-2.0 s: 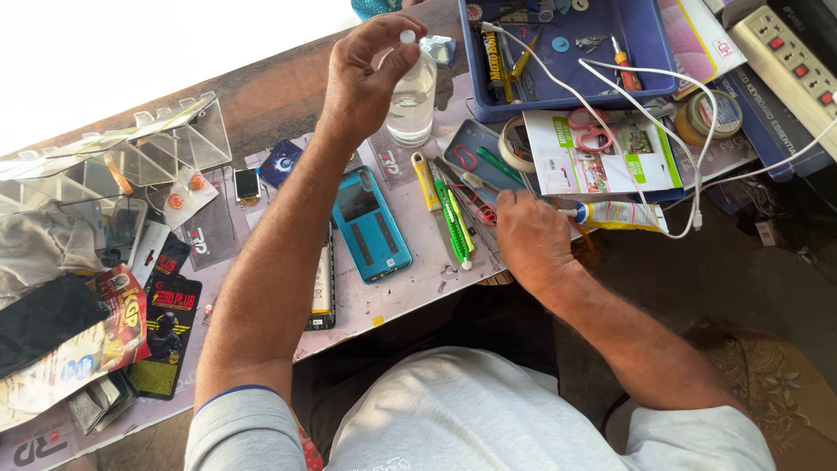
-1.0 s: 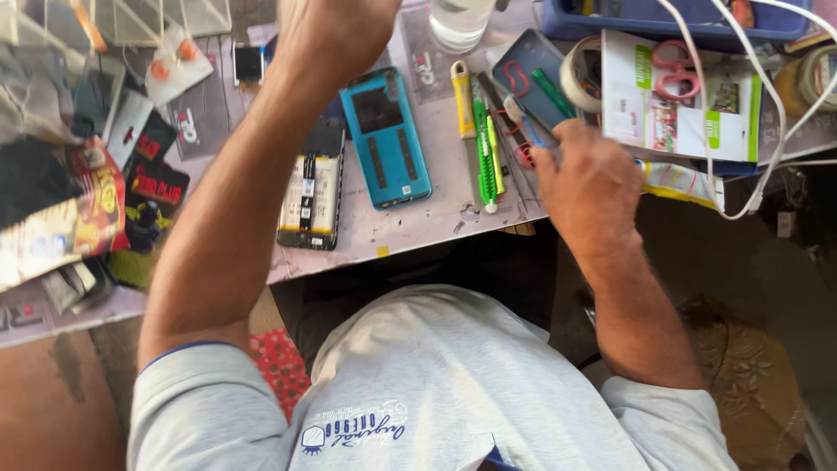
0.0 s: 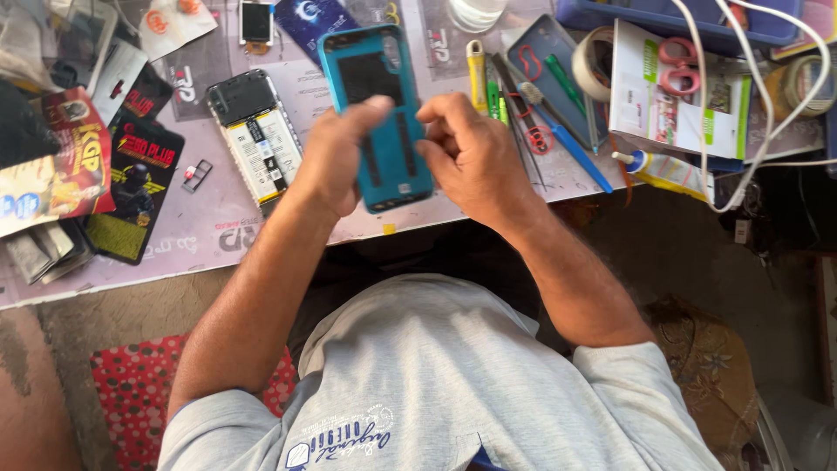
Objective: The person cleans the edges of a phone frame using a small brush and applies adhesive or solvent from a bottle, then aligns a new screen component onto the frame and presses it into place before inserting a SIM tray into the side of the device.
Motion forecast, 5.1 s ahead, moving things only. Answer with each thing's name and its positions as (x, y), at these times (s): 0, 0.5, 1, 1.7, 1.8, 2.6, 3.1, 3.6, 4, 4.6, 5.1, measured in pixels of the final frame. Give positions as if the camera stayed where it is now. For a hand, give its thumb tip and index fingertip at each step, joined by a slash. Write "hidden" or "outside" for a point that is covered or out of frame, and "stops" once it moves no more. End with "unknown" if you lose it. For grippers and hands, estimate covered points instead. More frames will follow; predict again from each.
teal phone back cover: (377, 118) (368, 140) (371, 147) (364, 148) (364, 146) (380, 126) (368, 111) (376, 165) (376, 169) (372, 170) (370, 175)
blue toothbrush: (566, 139) (566, 139) (566, 139) (578, 131) (574, 131) (387, 214) (375, 225) (446, 129) (446, 95) (434, 98) (445, 104)
left hand: (377, 101)/(393, 91) (297, 88)/(391, 95) (313, 98)/(393, 108) (334, 96)/(402, 92) (334, 97)/(403, 90) (308, 87)/(391, 80) (286, 67)/(372, 73) (336, 91)/(410, 94) (385, 149)/(398, 74) (384, 167)/(396, 80) (376, 129)/(403, 91)
right hand: (421, 140)/(431, 112) (458, 91)/(463, 83) (464, 80)/(480, 81) (577, 155)/(586, 144) (581, 153)/(586, 139) (440, 222)/(418, 201) (419, 245)/(403, 211) (476, 122)/(447, 115) (470, 125)/(443, 104) (482, 129)/(451, 107) (485, 123)/(455, 105)

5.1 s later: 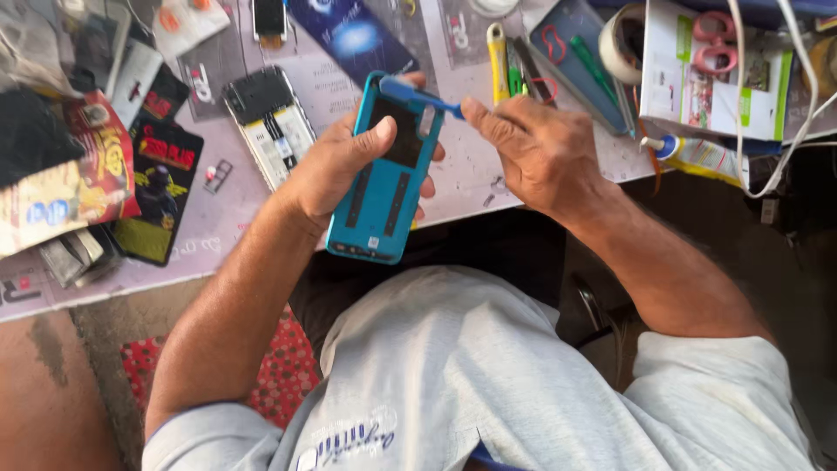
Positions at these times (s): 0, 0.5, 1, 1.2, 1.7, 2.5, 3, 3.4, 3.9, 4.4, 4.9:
teal phone back cover: (385, 170) (386, 168) (386, 170) (390, 174) (383, 174) (379, 170) (383, 165) (380, 158) (388, 159) (386, 165) (372, 139)
blue toothbrush: (456, 111) (418, 206) (451, 164) (448, 184) (488, 145) (490, 153) (445, 214) (441, 207) (415, 220) (452, 117) (498, 153)
left hand: (386, 132)/(416, 85) (340, 87)/(414, 83) (353, 97)/(422, 97) (355, 95)/(426, 98) (358, 93)/(418, 90) (354, 97)/(417, 104) (365, 93)/(410, 125) (369, 92)/(416, 129) (366, 87)/(425, 117) (327, 70)/(423, 80) (325, 64)/(397, 66)
right hand: (503, 118)/(471, 101) (479, 161)/(445, 156) (488, 164)/(454, 152) (487, 166)/(457, 152) (509, 150)/(481, 126) (520, 151)/(494, 135) (500, 180)/(469, 178) (490, 190)/(458, 189) (474, 191)/(443, 188) (473, 144)/(442, 130) (528, 163)/(505, 139)

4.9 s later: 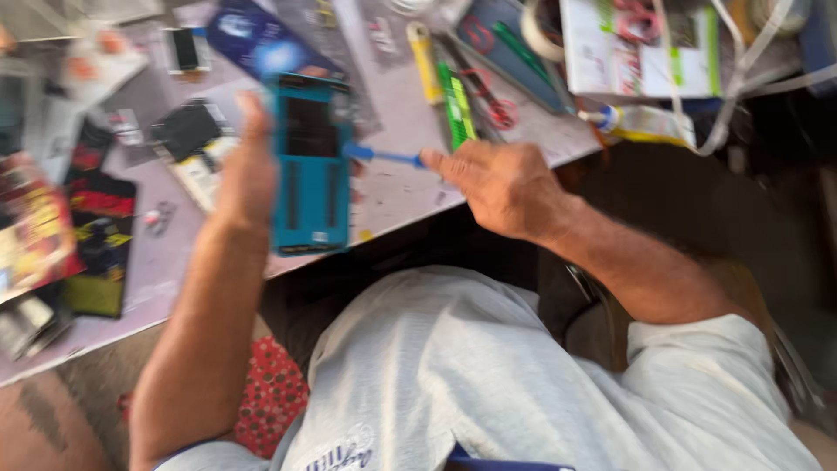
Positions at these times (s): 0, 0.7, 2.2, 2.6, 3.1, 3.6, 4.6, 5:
teal phone back cover: (311, 164) (316, 139) (241, 144) (263, 161) (307, 171) (308, 157) (280, 149) (250, 122)
blue toothbrush: (416, 161) (493, 87) stops
clear spray bottle: hidden outside (406, 148) (446, 175) (399, 188) (414, 174) (383, 136) (369, 120)
left hand: (242, 101)/(324, 87) (240, 71)/(335, 64) (149, 105)/(248, 66) (169, 108)/(271, 70) (229, 109)/(309, 71) (231, 93)/(331, 85) (195, 104)/(287, 82) (147, 80)/(249, 54)
right hand: (469, 159)/(441, 140) outside (375, 196)/(429, 92) (487, 159)/(439, 26) (390, 213)/(356, 137) (386, 183)/(373, 102) unknown

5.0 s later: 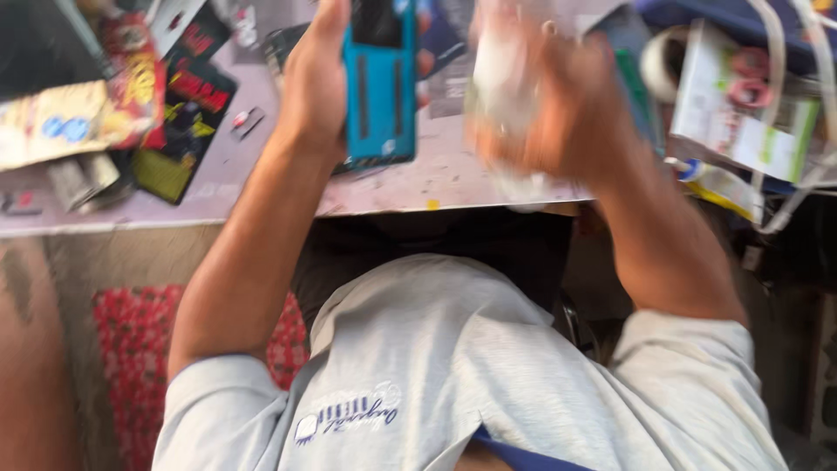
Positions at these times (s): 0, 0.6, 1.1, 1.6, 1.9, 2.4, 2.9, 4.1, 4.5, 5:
teal phone back cover: (382, 68) (374, 78) (378, 80) (377, 81) (384, 79) (398, 89) (402, 112) (428, 147) (428, 153) (419, 144)
blue toothbrush: (621, 125) (621, 125) (621, 125) (621, 125) (621, 125) (621, 125) (621, 125) (508, 107) (501, 103) (487, 116)
clear spray bottle: (510, 105) (529, 166) (513, 142) (507, 155) (516, 107) hidden hidden hidden hidden hidden
left hand: outside/(404, 11) outside/(398, 18) outside/(399, 18) outside/(400, 14) (326, 10)/(410, 22) (353, 7)/(426, 32) (380, 42)/(435, 60) (421, 69)/(469, 74) (419, 70)/(469, 89) (394, 44)/(477, 88)
right hand: (469, 146)/(486, 67) (490, 167)/(531, 82) (469, 146)/(499, 62) (469, 164)/(494, 84) (483, 119)/(527, 32) unknown

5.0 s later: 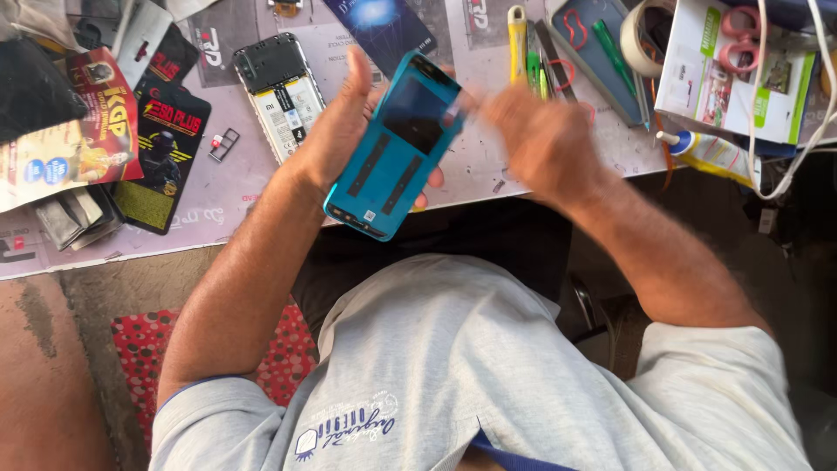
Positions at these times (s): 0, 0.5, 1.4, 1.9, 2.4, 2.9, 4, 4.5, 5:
teal phone back cover: (394, 148) (394, 139) (403, 133) (399, 127) (378, 127) outside hidden hidden hidden
blue toothbrush: (463, 107) (467, 117) (498, 121) (468, 141) (448, 74) stops
left hand: (346, 50)/(450, 77) (347, 56)/(437, 66) (393, 56)/(448, 92) (375, 56)/(433, 86) (364, 68)/(400, 82) outside outside outside outside
right hand: (493, 114)/(469, 86) (479, 148)/(465, 121) (507, 148)/(488, 126) (498, 138)/(480, 119) outside (515, 75)/(523, 33) (551, 119)/(572, 109) (558, 127)/(574, 121) (572, 121)/(569, 129)

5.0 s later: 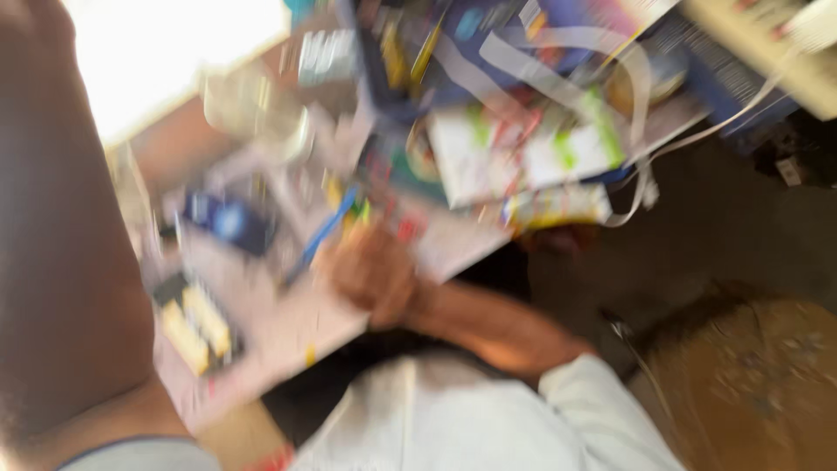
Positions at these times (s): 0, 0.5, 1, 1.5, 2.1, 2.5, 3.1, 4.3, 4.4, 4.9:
teal phone back cover: hidden (152, 357) (171, 348) (160, 345) (153, 348) (140, 350) (146, 339) (127, 339) (158, 336) (219, 330)
blue toothbrush: (322, 235) (322, 235) (309, 285) (299, 329) (286, 274) (315, 317) (287, 363) (315, 270) (303, 275) (290, 269)
left hand: outside (79, 369)/(151, 307) (96, 363)/(170, 304) (68, 379)/(161, 309) (70, 374)/(147, 302) (73, 369)/(147, 296) (87, 365)/(169, 291) (87, 347)/(138, 293) (111, 342)/(154, 291) (184, 320)/(183, 291)
right hand: (332, 272)/(336, 276) (285, 253)/(267, 253) (261, 343)/(215, 345) (275, 373)/(223, 371) (285, 311)/(239, 313) (300, 335)/(249, 334) (272, 374)/(220, 368) (313, 305)/(289, 280) (282, 308)/(266, 276) (248, 325)/(253, 315)

